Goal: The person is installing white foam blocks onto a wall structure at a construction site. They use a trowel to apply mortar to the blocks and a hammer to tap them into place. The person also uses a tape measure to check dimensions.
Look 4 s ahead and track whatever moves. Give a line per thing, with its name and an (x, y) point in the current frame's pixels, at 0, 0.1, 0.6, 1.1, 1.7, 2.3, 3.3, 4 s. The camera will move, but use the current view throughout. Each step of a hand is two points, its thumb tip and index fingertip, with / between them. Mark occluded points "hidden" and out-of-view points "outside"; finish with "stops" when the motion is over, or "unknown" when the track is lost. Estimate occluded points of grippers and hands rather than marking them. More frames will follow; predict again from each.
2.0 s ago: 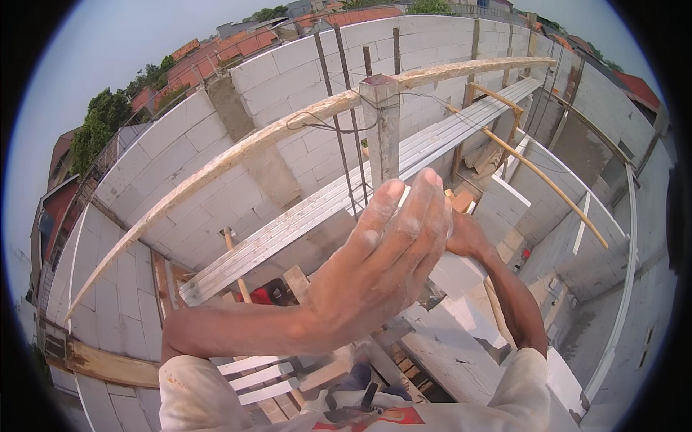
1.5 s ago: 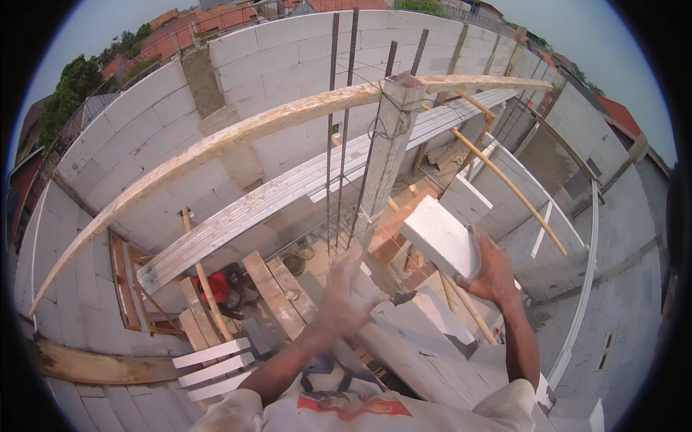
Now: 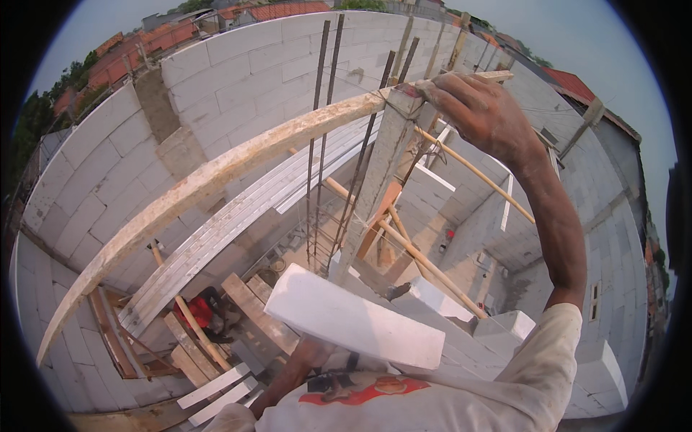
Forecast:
white foam block: (355, 320) (357, 324) (372, 342) (365, 336) (369, 340) (371, 337) (370, 337) (378, 340)
left hand: (335, 344)/(340, 333) (336, 346)/(341, 335) (354, 354)/(360, 342) (347, 358)/(352, 344) (350, 357)/(356, 342) (350, 364)/(355, 341) (348, 359)/(354, 349) (353, 366)/(360, 345)
right hand: (443, 108)/(435, 96) (438, 114)/(433, 100) (429, 109)/(425, 94) (422, 109)/(421, 97) (444, 86)/(448, 71) (441, 85)/(440, 76) (427, 88)/(435, 78) (434, 83)/(449, 98)

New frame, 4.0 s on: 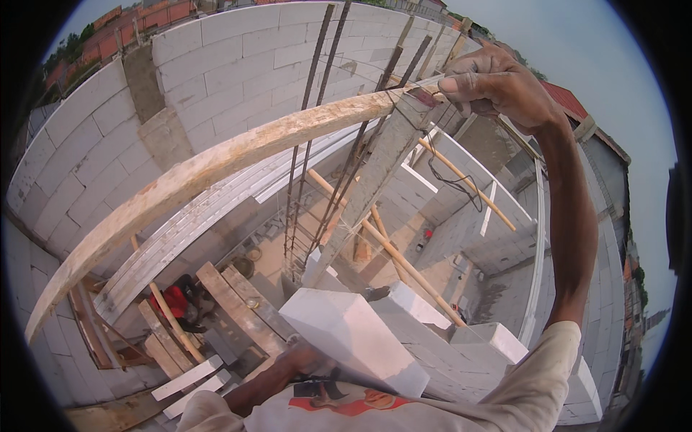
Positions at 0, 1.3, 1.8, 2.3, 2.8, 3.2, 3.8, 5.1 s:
white foam block: (354, 340) (350, 343) (353, 340) (407, 325) (501, 268) (425, 242) (368, 246) (350, 267)
left hand: (327, 365)/(335, 344) (327, 358)/(334, 354) (331, 363)/(336, 359) (379, 361)/(381, 344) (291, 181)/(281, 163) (299, 125)/(289, 110) (298, 114)/(288, 100) (288, 113)/(277, 97)
right hand: (446, 87)/(458, 105) (439, 128)/(431, 68) (459, 310)/(476, 231) (418, 381)/(451, 328) (524, 288)/(549, 228) (441, 244)/(449, 205) (379, 245)/(393, 215) (355, 267)/(364, 238)

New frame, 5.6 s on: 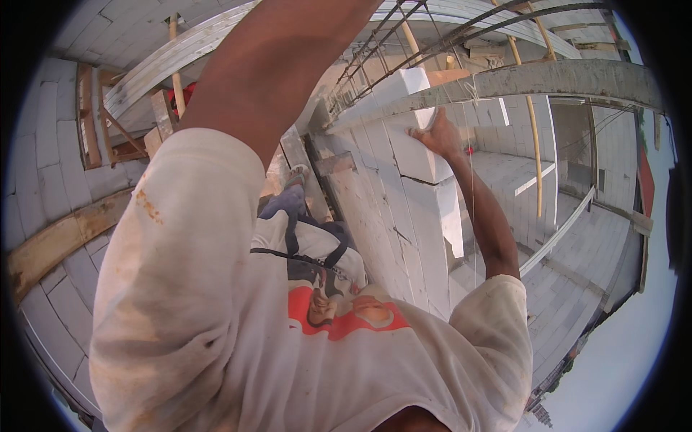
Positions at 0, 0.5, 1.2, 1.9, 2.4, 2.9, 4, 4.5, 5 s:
claw hammer with wooden handle: hidden hidden (397, 310) hidden hidden (326, 239) (376, 247) (467, 253) (483, 220)
left hand: outside outside (278, 189)/(277, 186) (302, 254)/(296, 224) (297, 244)/(287, 228) (289, 247)/(283, 229) (367, 198)/(369, 165) (411, 174)/(441, 150) (417, 183)/(435, 156)
right hand: (411, 133)/(439, 109) (495, 156)/(514, 140) (474, 379)/(468, 379) (348, 294)/(342, 294) (336, 268)/(336, 267) (320, 255)/(320, 258) (360, 269)/(362, 269) (414, 251)/(427, 246) (436, 224)/(454, 219)

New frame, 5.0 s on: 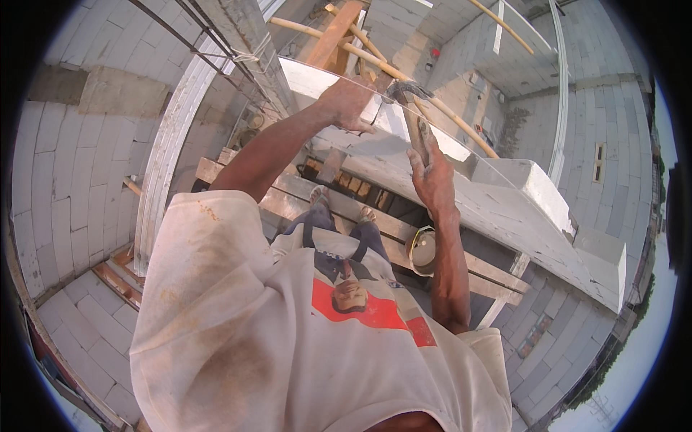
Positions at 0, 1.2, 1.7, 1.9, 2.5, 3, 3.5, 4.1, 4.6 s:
claw hammer with wooden handle: (413, 119) (401, 99) (373, 88) (368, 96) (390, 102) (404, 106) (394, 97) (363, 93) (368, 100)
left hand: (373, 131)/(366, 96) (342, 125)/(340, 81) (337, 147)/(325, 102) (337, 147)/(324, 102) unknown
right hand: (412, 152)/(426, 131) (407, 144)/(420, 114) (385, 133)/(394, 93) (385, 143)/(387, 112) (390, 162)/(391, 119) (385, 167)/(393, 135) (374, 154)/(381, 126) (365, 150)/(360, 108) (368, 155)/(362, 110)

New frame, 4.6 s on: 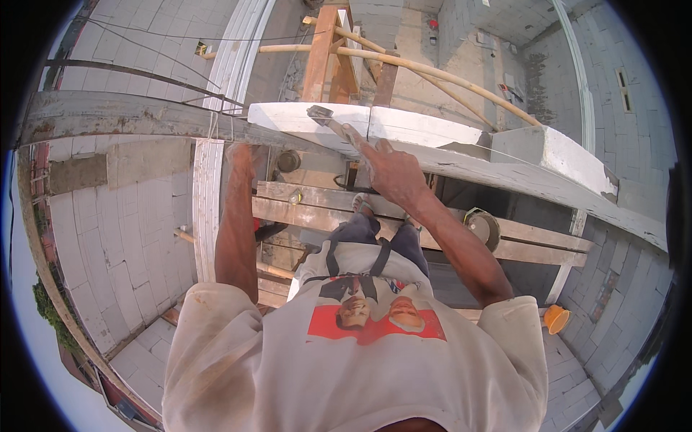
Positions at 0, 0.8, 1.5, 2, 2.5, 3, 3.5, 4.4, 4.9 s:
claw hammer with wooden handle: (337, 127) (567, 239) hidden hidden hidden hidden hidden hidden hidden
metal mortar trowel: (472, 228) (472, 228) (472, 228) (472, 228) (472, 228) (474, 228) (476, 240) (470, 240) (422, 177)
left hand: (251, 129)/(249, 129) (278, 186)/(278, 185) (352, 225)/(352, 224) (378, 223)/(372, 218) (359, 251)/(359, 218) (364, 244)/(362, 208) (364, 244)/(361, 209) (360, 233)/(360, 206) (332, 218)/(328, 210)
right hand: (375, 168)/(352, 126) (548, 256)/(565, 242) (663, 241)/(669, 238) unknown

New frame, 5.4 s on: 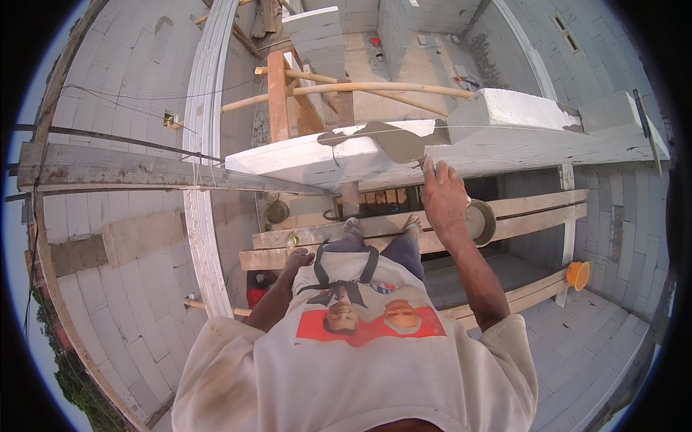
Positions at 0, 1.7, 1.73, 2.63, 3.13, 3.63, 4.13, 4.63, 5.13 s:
metal mortar trowel: (400, 145) (481, 229) (480, 227) (450, 211) (277, 155) (302, 154) (325, 146) (346, 199) (459, 242)
left hand: (313, 255)/(307, 253) (349, 263)/(326, 230) (349, 263)/(327, 230) (359, 250)/(346, 242) (320, 263)/(313, 262) (317, 281)/(313, 276) (307, 262)/(305, 262) (309, 260)/(306, 264) (355, 260)/(334, 235)
right hand: (431, 182)/(432, 157) (473, 238)/(470, 240) (470, 236)/(468, 238) (449, 239)/(454, 244) (318, 178)/(318, 167) (340, 178)/(337, 158) (357, 187)/(354, 159) (372, 235)/(374, 216) (445, 252)/(446, 259)

